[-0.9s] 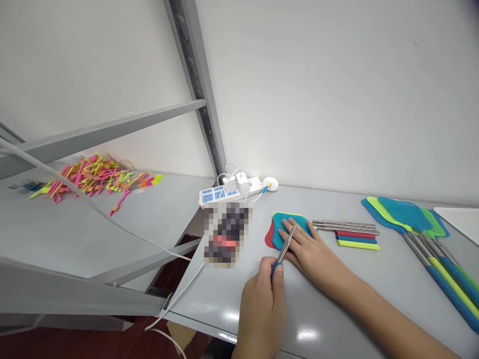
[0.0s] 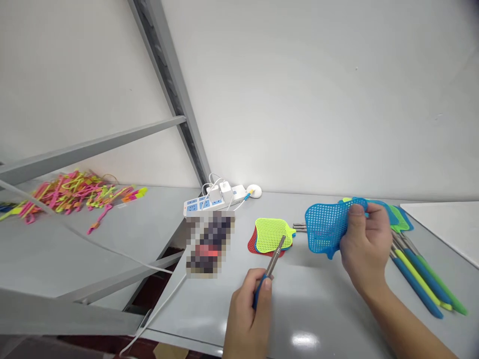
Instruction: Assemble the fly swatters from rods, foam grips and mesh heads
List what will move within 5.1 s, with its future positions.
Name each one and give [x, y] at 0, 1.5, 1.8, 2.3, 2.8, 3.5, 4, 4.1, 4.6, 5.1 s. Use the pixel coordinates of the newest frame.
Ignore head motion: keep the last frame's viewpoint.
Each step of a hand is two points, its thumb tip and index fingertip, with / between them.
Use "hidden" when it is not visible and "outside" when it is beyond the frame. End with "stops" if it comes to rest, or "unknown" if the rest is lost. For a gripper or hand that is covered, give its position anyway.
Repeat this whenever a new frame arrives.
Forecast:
telescopic rod with blue grip: [268, 273] [283, 289] [292, 312] [330, 348] outside [359, 342] outside outside outside outside
blue mesh swatter head: [332, 227] [318, 221] [362, 232] outside outside hidden hidden hidden hidden hidden
left hand: [272, 277]/[276, 289] [288, 289]/[294, 301] [296, 310]/[307, 322] outside/[346, 357] outside/[380, 352] [349, 352]/[339, 329] outside outside/[332, 338] outside [231, 326]/[248, 321]
right hand: [357, 207]/[352, 211] [332, 205]/[320, 205] [338, 254]/[338, 280] [428, 333]/outside outside outside outside outside outside outside

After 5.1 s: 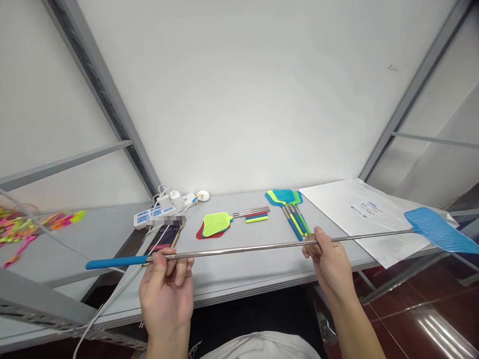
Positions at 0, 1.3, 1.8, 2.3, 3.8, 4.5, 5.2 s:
telescopic rod with blue grip: [254, 248] [312, 241] [335, 242] [318, 255] [307, 262] [281, 253] [269, 265]
blue mesh swatter head: [439, 230] [465, 207] [478, 208] [469, 236] [445, 246] [419, 232] [382, 254]
left hand: [164, 253]/[175, 252] [204, 251]/[220, 246] [208, 258]/[221, 258] [194, 248]/[195, 247] [211, 252]/[213, 262] [194, 249]/[195, 257] [211, 251]/[213, 260]
right hand: [316, 228]/[326, 257] [303, 232]/[303, 249] [289, 242]/[291, 264] [282, 259]/[282, 261] [272, 272]/[272, 266] [296, 252]/[295, 249] [268, 275]/[269, 266]

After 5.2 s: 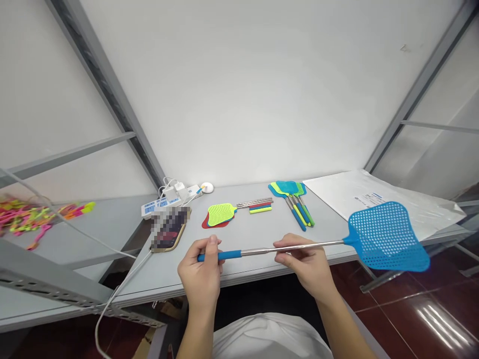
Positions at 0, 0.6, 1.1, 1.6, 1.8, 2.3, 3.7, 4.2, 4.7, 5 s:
telescopic rod with blue grip: [273, 249] [277, 254] [243, 241] [292, 236] [319, 203] [304, 202] hidden hidden hidden hidden
blue mesh swatter head: [385, 237] [388, 243] [317, 216] [351, 200] [316, 157] [286, 181] [277, 183] stops
yellow-green foam grip: [260, 209] [260, 209] [260, 209] [260, 209] [260, 209] [260, 209] [260, 209] [265, 214] [259, 217] [247, 218]
silver telescopic rod: hidden hidden hidden hidden hidden hidden [248, 202] [255, 198] [263, 194] [270, 190]
left hand: [216, 236]/[219, 245] [223, 240]/[225, 247] [214, 236]/[217, 244] [272, 245]/[266, 233] [260, 230]/[258, 219] [250, 228]/[252, 220] [256, 232]/[255, 228] [251, 219]/[252, 218] [251, 222]/[248, 222] [248, 218]/[247, 216]
right hand: [272, 258]/[273, 250] [283, 261]/[281, 247] [324, 224]/[309, 213] [284, 235]/[275, 229] [309, 210]/[311, 205] [302, 199]/[305, 201] [246, 201]/[246, 204] unknown

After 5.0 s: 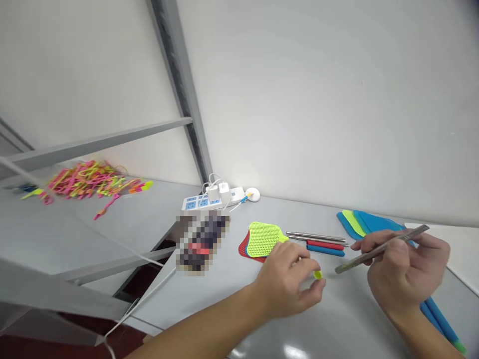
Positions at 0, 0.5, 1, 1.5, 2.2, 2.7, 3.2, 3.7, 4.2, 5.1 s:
yellow-green mesh swatter head: [264, 239] [264, 239] [264, 239] [264, 239] [264, 239] [273, 240] [272, 239] [268, 212] [314, 240] [384, 234]
yellow-green foam grip: [311, 270] [302, 269] [300, 266] [281, 256] [285, 259] [265, 239] [269, 244] [254, 227] [273, 250] [300, 276]
silver telescopic rod: [382, 249] [379, 250] [361, 250] [318, 260] [306, 261] [283, 233] [289, 239] [275, 213] [273, 226] [323, 265]
left hand: [320, 280]/[317, 272] [315, 268]/[315, 265] [312, 267]/[313, 266] [272, 225]/[282, 235] [294, 239]/[291, 247] [281, 259]/[278, 228] [284, 258]/[278, 244] [261, 222]/[262, 224] [289, 238]/[288, 247] [319, 272]/[311, 292]
right hand: [387, 240]/[407, 238] [404, 242]/[414, 240] [370, 244]/[374, 245] [326, 264]/[324, 267] [308, 264]/[302, 266] [317, 248]/[319, 227] [310, 258]/[306, 237] [315, 253]/[324, 226] [326, 247]/[319, 241] [394, 216]/[391, 216]

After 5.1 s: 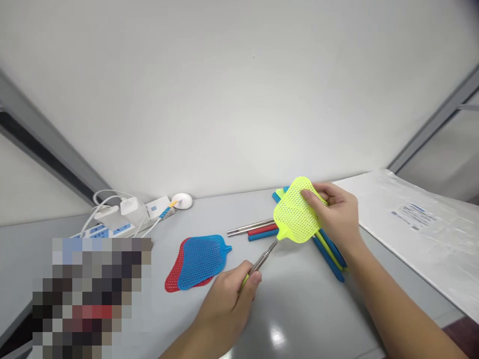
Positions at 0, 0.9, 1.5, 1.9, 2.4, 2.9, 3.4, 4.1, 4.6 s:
yellow-green mesh swatter head: [299, 210] [292, 213] [288, 220] [281, 223] [277, 213] [270, 213] [300, 166] [422, 159] [415, 167]
yellow-green foam grip: [242, 284] [229, 309] [218, 328] [218, 334] [218, 342] [218, 351] [214, 341] [132, 269] [108, 259]
silver telescopic rod: [261, 261] [260, 262] [260, 268] [255, 262] [249, 264] [250, 262] [263, 238] [280, 208] [268, 210]
left hand: [257, 272]/[254, 297] [255, 271]/[261, 298] [254, 274]/[264, 305] [250, 271]/[246, 295] [250, 272]/[254, 287] [253, 263]/[251, 291] [248, 265]/[254, 290] [205, 241]/[198, 254] [192, 238]/[189, 238]
right hand: [302, 192]/[302, 191] [294, 197]/[291, 196] [286, 199]/[282, 200] [282, 204]/[279, 205] [299, 193]/[293, 188] [257, 229]/[264, 242] [257, 234]/[254, 246] [346, 172]/[338, 183] [323, 182]/[316, 192]

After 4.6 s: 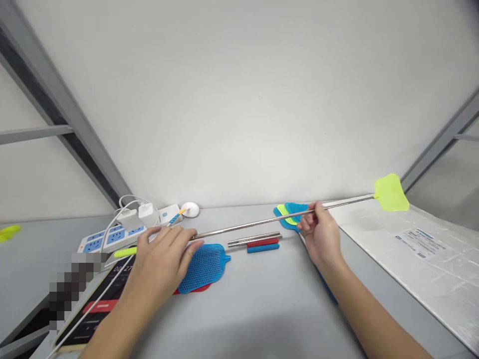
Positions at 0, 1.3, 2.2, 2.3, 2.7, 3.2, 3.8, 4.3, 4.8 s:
yellow-green mesh swatter head: [391, 192] [434, 191] [421, 190] [414, 196] [402, 207] [353, 202] [340, 230] [307, 197] [284, 223]
yellow-green foam grip: [130, 251] [148, 249] [194, 265] [216, 266] [219, 260] [190, 242] [199, 247] [207, 251] [216, 262]
silver telescopic rod: [266, 221] [287, 219] [313, 228] [316, 232] [308, 235] [273, 223] [270, 254] [250, 230] [242, 254]
left hand: [197, 241]/[195, 241] [200, 237]/[196, 245] [213, 254]/[211, 258] [225, 262]/[222, 263] [226, 260]/[223, 257] [200, 242]/[198, 239] [232, 265]/[231, 262] [212, 250]/[214, 245] [228, 261]/[226, 260]
right hand: [318, 199]/[312, 209] [329, 199]/[319, 212] [292, 228]/[271, 233] [278, 237]/[255, 242] [263, 240]/[252, 234] [291, 214]/[289, 218] [247, 260]/[249, 259] [304, 207]/[282, 206] [274, 230]/[276, 233]

